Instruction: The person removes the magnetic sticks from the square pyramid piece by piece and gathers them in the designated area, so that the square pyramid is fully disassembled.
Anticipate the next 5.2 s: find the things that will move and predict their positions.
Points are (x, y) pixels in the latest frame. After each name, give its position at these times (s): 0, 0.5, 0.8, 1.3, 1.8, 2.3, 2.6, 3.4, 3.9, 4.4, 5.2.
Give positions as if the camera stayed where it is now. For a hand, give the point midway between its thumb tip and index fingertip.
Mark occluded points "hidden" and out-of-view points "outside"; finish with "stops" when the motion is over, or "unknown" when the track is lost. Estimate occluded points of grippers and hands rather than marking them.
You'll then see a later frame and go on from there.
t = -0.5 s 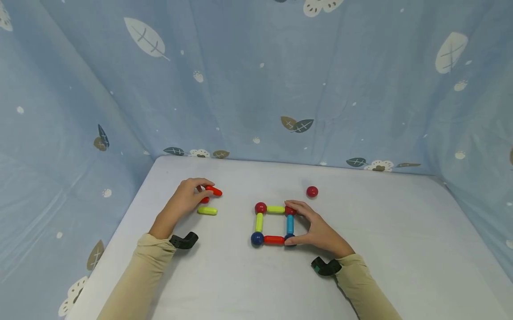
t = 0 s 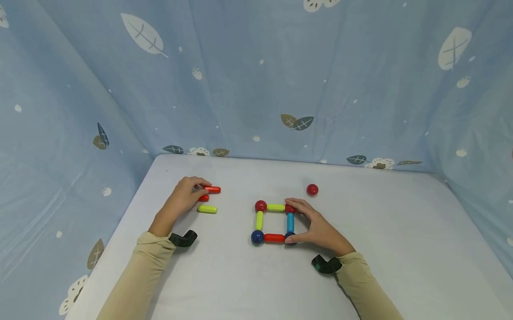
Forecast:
yellow-green magnetic stick: (276, 208) (276, 208) (276, 208) (276, 208) (276, 218) (276, 230) (277, 230) (270, 226) (270, 225) (270, 223) (270, 220)
yellow-green magnetic stick: (260, 220) (260, 220) (260, 220) (260, 220) (259, 235) (258, 246) (258, 246) (251, 242) stops
red magnetic stick: (274, 238) (274, 238) (274, 238) (274, 238) (274, 252) (274, 265) (274, 265) (267, 262) stops
light blue magnetic stick: (290, 222) (290, 222) (290, 222) (290, 222) (291, 235) (292, 247) stops
red magnetic ball: (261, 206) (261, 206) (261, 206) (261, 206) (260, 217) (260, 227) (260, 227) (253, 223) (255, 223) (257, 224) hidden
red magnetic ball: (290, 209) (290, 209) (290, 209) (290, 209) (291, 219) (292, 228) stops
dark blue magnetic ball: (257, 236) (257, 236) (257, 236) (257, 236) (256, 251) (256, 264) (256, 264) (249, 259) stops
dark blue magnetic ball: (290, 238) (290, 238) (290, 238) (290, 238) (292, 253) (292, 266) (292, 266) (285, 264) stops
left hand: (206, 190) (205, 190) (207, 189) (228, 191) (263, 223) (271, 234) (270, 234) (264, 229) stops

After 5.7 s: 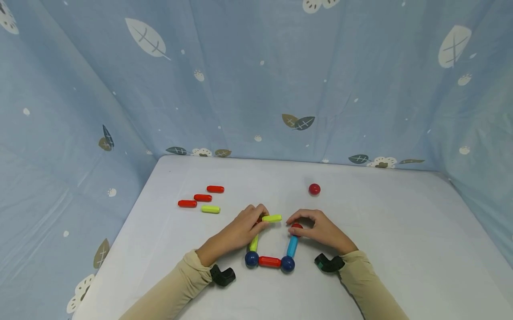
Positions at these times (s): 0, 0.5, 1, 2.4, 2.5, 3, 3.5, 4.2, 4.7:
yellow-green magnetic stick: (272, 219) (267, 212) (224, 215) (200, 221) stops
yellow-green magnetic stick: (254, 242) (254, 241) (254, 241) (254, 241) (254, 241) (255, 237) (270, 219) (281, 225) (279, 226)
red magnetic stick: (270, 262) (270, 262) (270, 262) (270, 262) (270, 262) (269, 261) (262, 242) (266, 244) (265, 247)
light blue magnetic stick: (293, 245) (292, 246) (292, 246) (292, 247) (292, 246) (292, 247) (287, 254) (285, 264) (286, 267)
red magnetic ball: hidden (256, 224) (256, 224) (256, 224) (256, 224) (257, 221) (283, 213) (295, 223) (295, 224)
red magnetic ball: (296, 228) (296, 229) (296, 229) (297, 230) (296, 230) (297, 232) (304, 250) (304, 267) (304, 269)
dark blue magnetic ball: (252, 260) (252, 260) (252, 260) (252, 260) (252, 260) (251, 256) (255, 227) (265, 227) (263, 227)
dark blue magnetic ball: (288, 263) (288, 263) (288, 263) (288, 263) (288, 263) (286, 264) (270, 258) (267, 262) (268, 265)
left hand: (267, 223) (261, 217) (217, 219) (198, 222) (206, 226) (254, 258) (256, 233) (268, 228) (275, 231)

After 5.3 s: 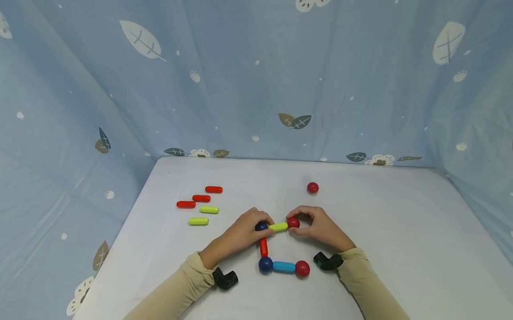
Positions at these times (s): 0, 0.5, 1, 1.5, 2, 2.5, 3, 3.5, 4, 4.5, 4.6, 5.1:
yellow-green magnetic stick: (278, 227) (276, 228) (277, 229) (276, 229) (270, 222) (265, 220) (265, 220) (264, 226) (264, 228) (265, 231) (265, 232) (236, 220)
red magnetic stick: (264, 246) (262, 247) (262, 247) (262, 247) (265, 244) (268, 242) (271, 243) (273, 243) (274, 245) stops
light blue magnetic stick: (284, 267) (282, 268) (281, 267) (281, 267) (281, 267) (281, 269) (280, 271) (282, 273) stops
red magnetic ball: (293, 223) (305, 209) (327, 196) stops
red magnetic ball: (302, 268) (300, 270) (300, 270) (300, 270) (300, 271) (299, 277) (296, 283) (298, 285) stops
dark blue magnetic ball: (261, 228) (260, 228) (260, 227) (260, 227) (263, 225) (272, 226) (277, 227) (279, 227) (280, 228) (282, 231) (282, 232) (285, 229)
left hand: (273, 232) (272, 233) (271, 233) (272, 233) (270, 226) (267, 225) (267, 226) (266, 231) (267, 233) (268, 238) (266, 237) (238, 225)
right hand: (286, 227) (302, 209) (325, 194) (325, 194) (326, 193) (325, 195) (325, 194) (314, 197) (278, 231) stops

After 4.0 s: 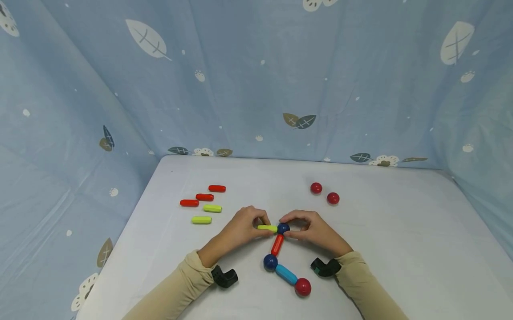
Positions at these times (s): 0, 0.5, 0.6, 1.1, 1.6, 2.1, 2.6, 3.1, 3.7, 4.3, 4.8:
yellow-green magnetic stick: (268, 228) (269, 231) (269, 232) (240, 220) (234, 218) stops
dark blue magnetic ball: (283, 228) (285, 231) (285, 232) (289, 229) (288, 228) (288, 229) (288, 228) (287, 227) (294, 219) (348, 194) (347, 199)
left hand: (270, 233) (272, 238) (270, 237) (241, 224) (236, 222) (273, 240) (280, 248) stops
right hand: (281, 231) (281, 234) (282, 233) (284, 232) (284, 232) (284, 232) (285, 231) (284, 231) (292, 220) (348, 193) (346, 198)

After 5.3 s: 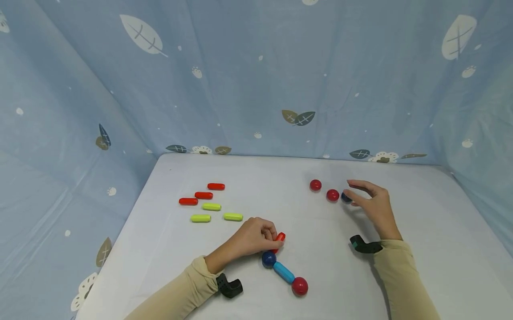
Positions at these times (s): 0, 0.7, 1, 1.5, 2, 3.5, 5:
red magnetic stick: (278, 242) (278, 229) (276, 227) (274, 228) (269, 223) (230, 200) (229, 199)
light blue magnetic stick: (284, 272) (282, 255) (288, 249) (291, 246) (292, 243) (289, 240) (281, 238)
red magnetic ball: (300, 286) (284, 275) (289, 269) (292, 266) (293, 262) (285, 258) hidden
dark blue magnetic ball: (269, 259) (281, 237) (289, 231) (290, 228) (292, 225) stops
left hand: (278, 247) (278, 234) (276, 232) (275, 232) (269, 227) (240, 200) (276, 245)
right hand: (346, 187) (297, 213) (289, 226) (287, 230) (289, 228) stops

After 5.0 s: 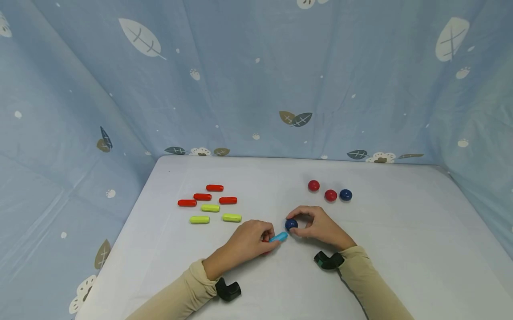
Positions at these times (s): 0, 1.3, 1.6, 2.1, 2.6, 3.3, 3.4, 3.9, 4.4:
light blue magnetic stick: (279, 238) (279, 237) (279, 237) (278, 237) (270, 228) (267, 229) (267, 229) (260, 223) (244, 207)
red magnetic ball: hidden hidden hidden hidden (280, 239) (283, 231) (284, 231) (289, 224) (288, 224)
dark blue magnetic ball: (291, 225) (360, 194) (360, 198) (360, 198) (361, 200) stops
left hand: (275, 245) (274, 246) (273, 246) (274, 244) (272, 233) (272, 232) (273, 234) (263, 226) (247, 209)
right hand: (288, 227) (363, 193) (360, 196) (363, 190) (330, 192) (280, 233) (280, 233) (285, 227) (284, 226)

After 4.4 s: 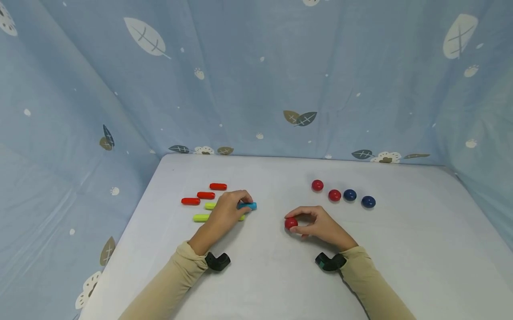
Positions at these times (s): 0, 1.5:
red magnetic ball: (291, 224) (383, 192)
left hand: (250, 208) (290, 257)
right hand: (287, 226) (385, 191)

